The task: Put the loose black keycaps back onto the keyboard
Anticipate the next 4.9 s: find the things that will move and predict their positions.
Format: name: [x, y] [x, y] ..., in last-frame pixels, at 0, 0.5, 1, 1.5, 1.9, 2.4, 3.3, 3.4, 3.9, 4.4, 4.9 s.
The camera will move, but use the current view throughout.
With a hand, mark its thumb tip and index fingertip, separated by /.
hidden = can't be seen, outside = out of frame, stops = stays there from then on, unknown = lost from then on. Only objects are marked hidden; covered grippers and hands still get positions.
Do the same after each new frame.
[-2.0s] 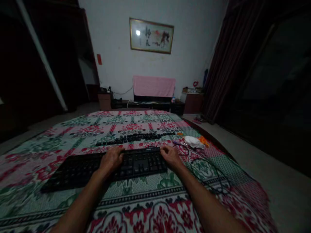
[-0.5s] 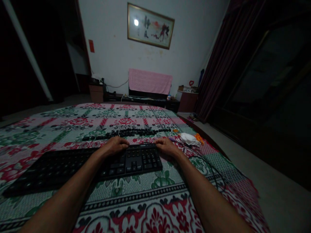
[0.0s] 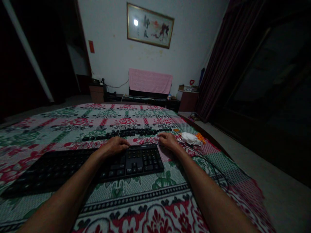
black keycap: hidden hidden hidden hidden hidden [157, 134] [158, 135] [158, 136] [154, 140] [153, 152] [153, 153]
left hand: [128, 147]/[129, 148] [128, 146]/[130, 148] [128, 146]/[130, 148] [128, 147]/[130, 148] [128, 147]/[130, 149] [128, 147]/[130, 148] [129, 147]/[130, 148] [128, 147]/[130, 148] [128, 147]/[130, 148] [128, 147]/[130, 148] [136, 149]/[140, 147]
right hand: [161, 139]/[156, 137] [158, 134]/[155, 130] [158, 134]/[158, 132] [160, 135]/[158, 138] [160, 135]/[158, 138] [159, 134]/[157, 133] [161, 136]/[158, 136] [161, 136]/[159, 137] [157, 143]/[156, 142] [156, 154]/[154, 152] [155, 155]/[155, 152]

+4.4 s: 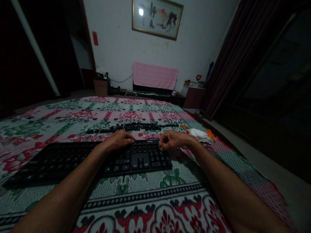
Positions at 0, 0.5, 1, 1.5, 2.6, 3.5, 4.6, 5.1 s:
black keycap: hidden hidden hidden hidden hidden [161, 130] [155, 141] [154, 143]
left hand: [134, 141]/[135, 143] [142, 144]/[146, 143] [152, 151]/[160, 150] [152, 151]/[160, 150] [138, 139]/[139, 142] [139, 139]/[140, 140] stops
right hand: [163, 150]/[161, 148] [163, 151]/[162, 148] [163, 152]/[161, 149] [162, 150]/[162, 149] [164, 132]/[161, 128] [162, 130]/[162, 128] [159, 147]/[156, 147] [158, 146]/[157, 149]

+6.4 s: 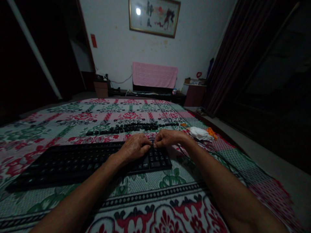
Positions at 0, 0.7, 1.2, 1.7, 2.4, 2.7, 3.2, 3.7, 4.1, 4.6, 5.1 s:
black keycap: hidden hidden hidden hidden [160, 134] [157, 134] [152, 136] [146, 134] [144, 135] [144, 136] [150, 144]
left hand: [149, 146]/[152, 146] [152, 148]/[153, 149] [138, 138]/[137, 139] [135, 138]/[133, 144] [135, 138]/[133, 144] [137, 137]/[138, 137] [149, 138]/[150, 134] [146, 134]/[145, 134] [145, 136]/[145, 140] [144, 136]/[144, 140] [137, 134]/[138, 136]
right hand: [157, 147]/[159, 150] [156, 149]/[157, 148] [159, 131]/[156, 132] [160, 131]/[156, 127] [163, 137]/[162, 137] [159, 133]/[159, 136] [153, 134]/[151, 136] [147, 133]/[146, 133] [147, 139]/[146, 137] [147, 138]/[144, 136] [152, 146]/[153, 147]

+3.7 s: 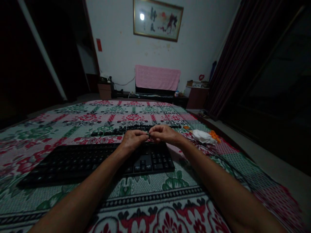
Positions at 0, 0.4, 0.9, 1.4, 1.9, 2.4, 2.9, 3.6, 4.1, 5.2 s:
black keyboard: [103, 162] [103, 162] [103, 162] [103, 162] [103, 162] [103, 162] [103, 162] [114, 163] [126, 157] [123, 153]
black keycap: [149, 136] [147, 137] [147, 138] [153, 146] [153, 148] [152, 149] hidden hidden hidden hidden
left hand: [149, 136]/[148, 136] [148, 138]/[148, 142] [148, 138]/[147, 141] [141, 135]/[141, 137] [151, 150]/[151, 151] stops
right hand: [150, 135]/[149, 135] [150, 141]/[149, 139] [150, 140]/[147, 137] [155, 148]/[156, 149] [155, 153]/[155, 151] [155, 151]/[155, 152] [155, 150]/[155, 151] [168, 150]/[166, 152] [174, 144]/[172, 148] [178, 142]/[175, 143]

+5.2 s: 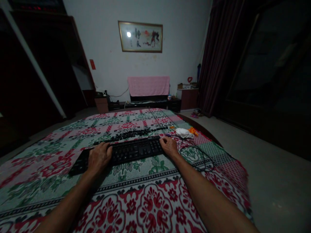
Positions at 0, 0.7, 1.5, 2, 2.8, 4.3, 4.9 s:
left hand: [111, 146]/[110, 143] [126, 146]/[125, 144] [126, 146]/[126, 144] [126, 146]/[125, 143] [126, 146]/[126, 142] [130, 145]/[130, 144] [130, 145]/[130, 144]
right hand: [162, 139]/[160, 141] [161, 139]/[160, 141] [161, 138]/[160, 140] [161, 138]/[160, 141] [161, 138]/[160, 140] [163, 138]/[161, 141] [149, 133]/[146, 132]

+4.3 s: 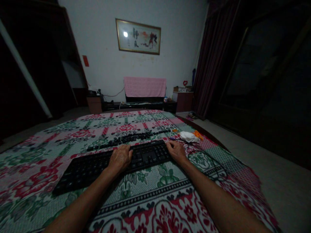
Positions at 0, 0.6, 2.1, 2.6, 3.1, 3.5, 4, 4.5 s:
black keycap: hidden hidden [148, 138] [148, 139] [148, 139] [150, 136] [151, 145] [151, 148]
right hand: [169, 143]/[166, 145] [151, 136]/[147, 135] [150, 140]/[150, 139] [149, 141]/[150, 139] [149, 140]/[149, 140] [150, 136]/[150, 135] [153, 147]/[151, 145] [153, 150]/[151, 149]

